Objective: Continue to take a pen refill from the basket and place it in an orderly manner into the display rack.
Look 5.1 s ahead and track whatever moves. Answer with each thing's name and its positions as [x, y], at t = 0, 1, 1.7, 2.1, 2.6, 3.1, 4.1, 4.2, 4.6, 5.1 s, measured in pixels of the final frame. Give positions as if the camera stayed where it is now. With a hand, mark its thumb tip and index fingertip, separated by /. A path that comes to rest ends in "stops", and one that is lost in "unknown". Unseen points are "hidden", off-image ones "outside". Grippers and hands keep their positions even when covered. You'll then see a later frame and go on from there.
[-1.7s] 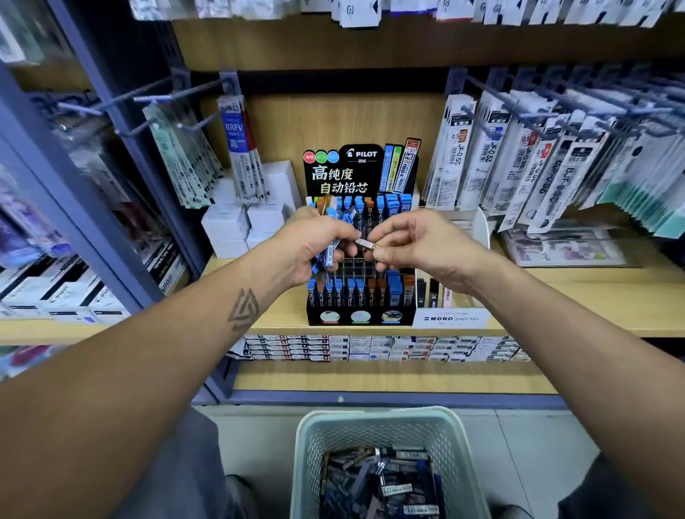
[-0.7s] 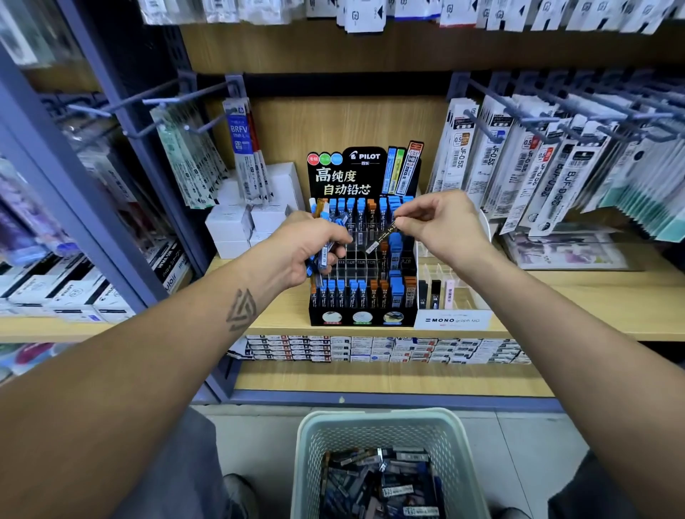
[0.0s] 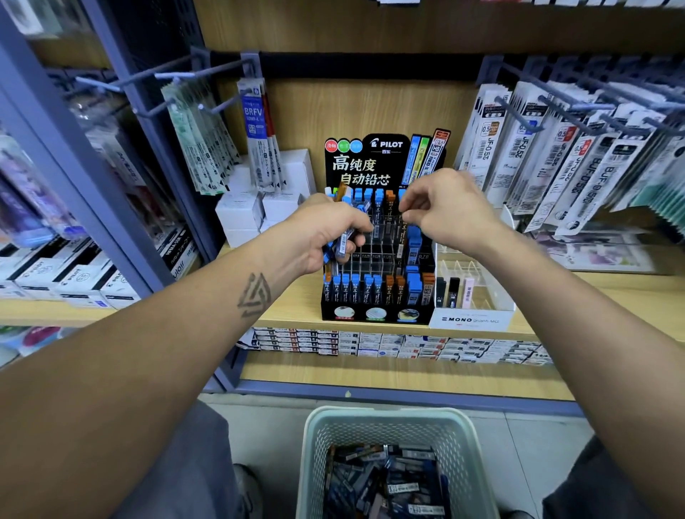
bunch of pencil lead cases: [340, 233] [349, 237] [370, 244] [360, 242] [356, 232] [392, 234] [413, 240] [416, 241] [409, 241] [411, 246]
dark MONO lead case: hidden hidden [393, 218] [394, 211] [406, 223] [471, 250] [466, 252] [462, 251] [479, 278] [460, 293]
left hand: [366, 232]/[355, 223] [378, 231]/[372, 228] [406, 249]/[402, 241] [392, 242]/[387, 239] [387, 214]/[387, 216] [425, 219]/[426, 225] [440, 246]/[432, 240] [441, 247]/[435, 241] [434, 240]/[425, 232] [435, 246]/[428, 237]
right hand: [404, 216]/[398, 213] [395, 230]/[387, 230] [403, 219]/[399, 203] [414, 212]/[409, 202] [423, 233]/[424, 220] [468, 257]/[466, 230] [481, 253]/[468, 243] [480, 254]/[472, 242] [479, 271]/[474, 259] [465, 280]/[455, 271]

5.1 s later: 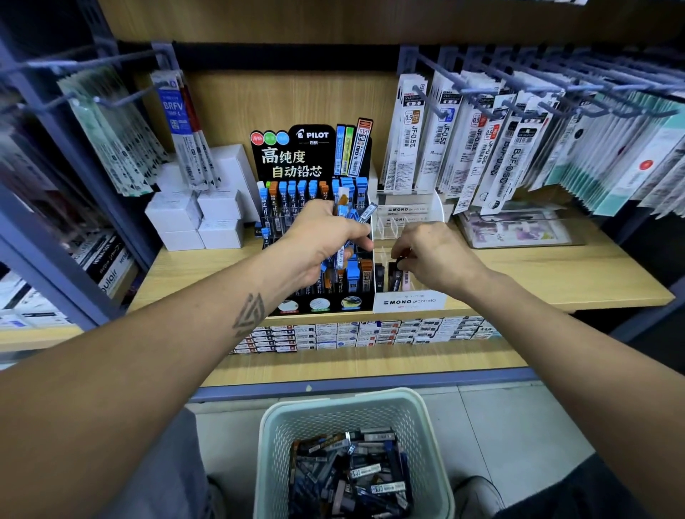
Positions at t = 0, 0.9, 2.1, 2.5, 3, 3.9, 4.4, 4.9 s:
bunch of pencil lead cases: [342, 233] [348, 239] [265, 229] [250, 227] [230, 225] [223, 230] [224, 229] [259, 217]
slim blue-capped lead case: hidden hidden [307, 217] [303, 211] [288, 213] [267, 231] [265, 230] hidden
left hand: [365, 231]/[358, 223] [372, 245]/[367, 239] [294, 204]/[298, 211] [277, 214]/[273, 208] [248, 216]/[241, 209] [240, 220]/[232, 211] [241, 220]/[230, 209] [283, 197]/[277, 196]
right hand: [400, 263]/[391, 255] [398, 241]/[390, 235] [322, 229]/[317, 219] [326, 215]/[321, 202] [309, 205]/[305, 192] [263, 209]/[274, 213] [267, 222]/[268, 220] [268, 252]/[269, 237]

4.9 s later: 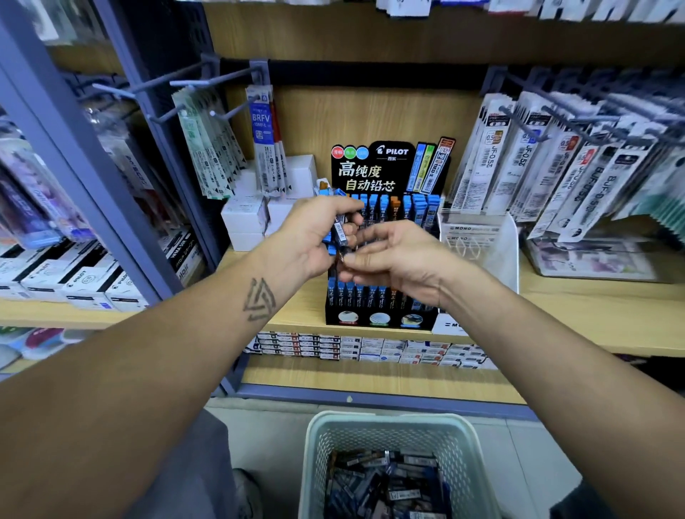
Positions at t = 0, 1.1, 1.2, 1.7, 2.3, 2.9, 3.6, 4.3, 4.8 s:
bunch of pencil lead cases: [337, 229] [362, 230] [361, 232] [343, 234] [345, 234] [356, 239] [369, 256] [392, 255] [427, 262]
slim brown-capped lead case: [344, 250] [414, 224] [417, 220] [402, 241] [393, 251] hidden hidden hidden hidden
white MONO lead case: hidden hidden hidden hidden hidden hidden [412, 226] [454, 236] [516, 289]
left hand: [362, 211]/[356, 210] [396, 221]/[390, 220] [393, 225]/[385, 221] [366, 226]/[365, 226] [371, 225]/[368, 226] [390, 222]/[383, 228] [409, 250]/[411, 252] [432, 247]/[432, 252] [466, 257]/[448, 253]
right hand: [348, 265]/[347, 250] [437, 240]/[432, 222] [440, 225]/[437, 208] [405, 224]/[405, 215] [389, 240]/[387, 238] [398, 242]/[394, 225] [417, 210]/[418, 209] [472, 230]/[464, 218] [516, 282]/[515, 274]

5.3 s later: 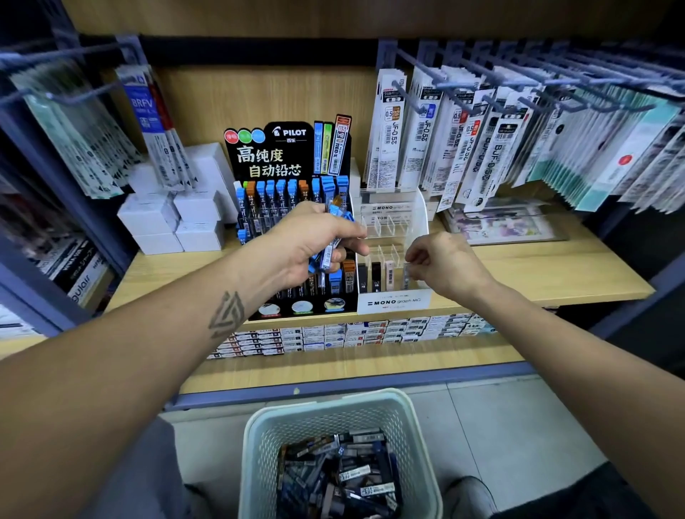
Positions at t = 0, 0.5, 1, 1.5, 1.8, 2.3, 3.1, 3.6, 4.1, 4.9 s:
bunch of pencil lead cases: [327, 246] [326, 249] [306, 241] [280, 242] [270, 242] [251, 225] [209, 224] [185, 222] [187, 222] [191, 224]
slim blue-capped lead case: hidden hidden hidden [290, 219] [278, 220] [274, 214] [283, 216] [241, 239] [232, 241] [239, 239]
left hand: [362, 237]/[352, 236] [361, 240]/[351, 236] [333, 184]/[328, 224] [292, 179]/[300, 223] [278, 183]/[288, 221] [281, 191]/[281, 213] [236, 189]/[226, 198] [217, 193]/[208, 202] stops
right hand: [412, 268]/[409, 261] [422, 259]/[413, 255] [315, 244]/[316, 212] [289, 230]/[292, 200] [282, 227]/[283, 205] [294, 214]/[302, 204] [296, 202]/[290, 193] [247, 216]/[244, 210] [227, 220]/[243, 221] [233, 216]/[240, 221]

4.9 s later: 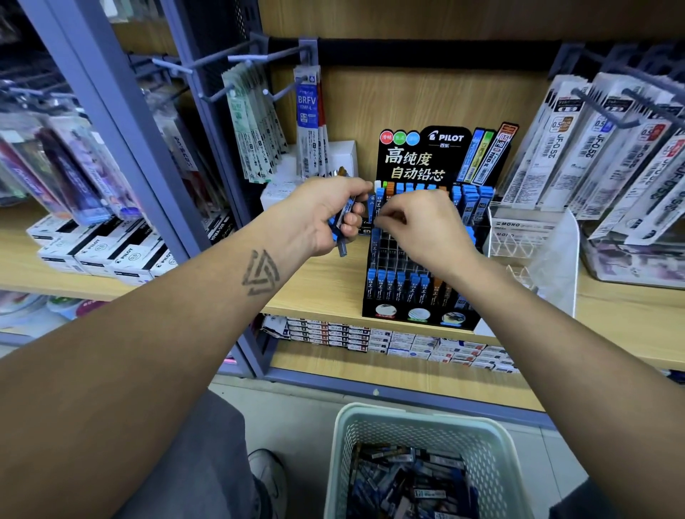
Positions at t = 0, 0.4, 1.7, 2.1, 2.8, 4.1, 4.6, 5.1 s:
bunch of pencil lead cases: [341, 218] [364, 212] [368, 216] [342, 218] [349, 218] [393, 219] [419, 224] [412, 224]
slim blue-capped lead case: hidden hidden [413, 202] [397, 231] [380, 242] hidden hidden hidden
wide blue lead case: hidden hidden hidden hidden hidden [476, 212] [502, 198] [484, 205]
left hand: [370, 187]/[365, 198] [383, 172]/[382, 187] [408, 207]/[409, 218] [367, 206]/[367, 203] [373, 198]/[376, 205] [432, 202]/[434, 212] [445, 205]/[454, 216] [438, 203]/[446, 215]
right hand: [377, 215]/[380, 221] [377, 246]/[383, 218] [434, 183]/[426, 179] [406, 208]/[401, 203] [386, 226]/[378, 225] [497, 196]/[501, 183] [520, 183]/[522, 172] [497, 185]/[496, 176]

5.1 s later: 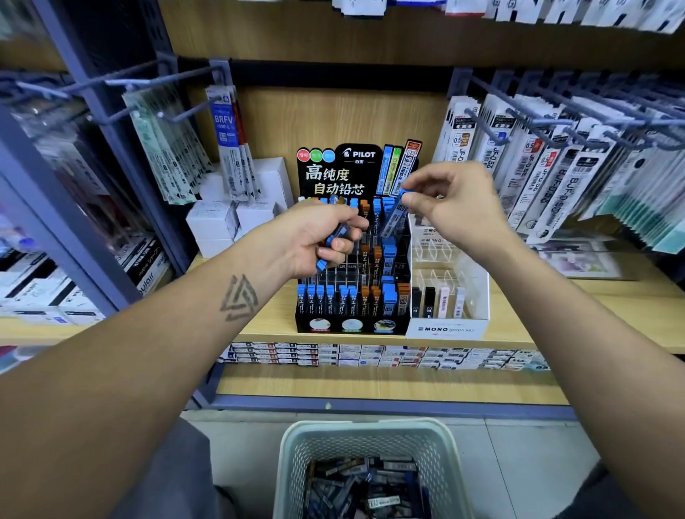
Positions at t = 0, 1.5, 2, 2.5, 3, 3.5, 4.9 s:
bunch of pencil lead cases: [333, 238] [338, 242] [339, 242] [341, 244] [334, 232] [334, 231] [314, 242]
wide blue lead case: [395, 216] [393, 259] [393, 261] [391, 265] [399, 206] [389, 217] hidden
left hand: [355, 216]/[364, 228] [361, 222]/[371, 234] [364, 222]/[373, 235] [364, 223]/[373, 236] [358, 214]/[366, 222] [355, 209]/[364, 220] [347, 234]/[348, 256]
right hand: [405, 198]/[402, 190] [396, 244]/[393, 238] [393, 247]/[390, 242] [393, 249]/[389, 245] [413, 184]/[409, 176] [392, 211]/[386, 203] [374, 235]/[371, 226]

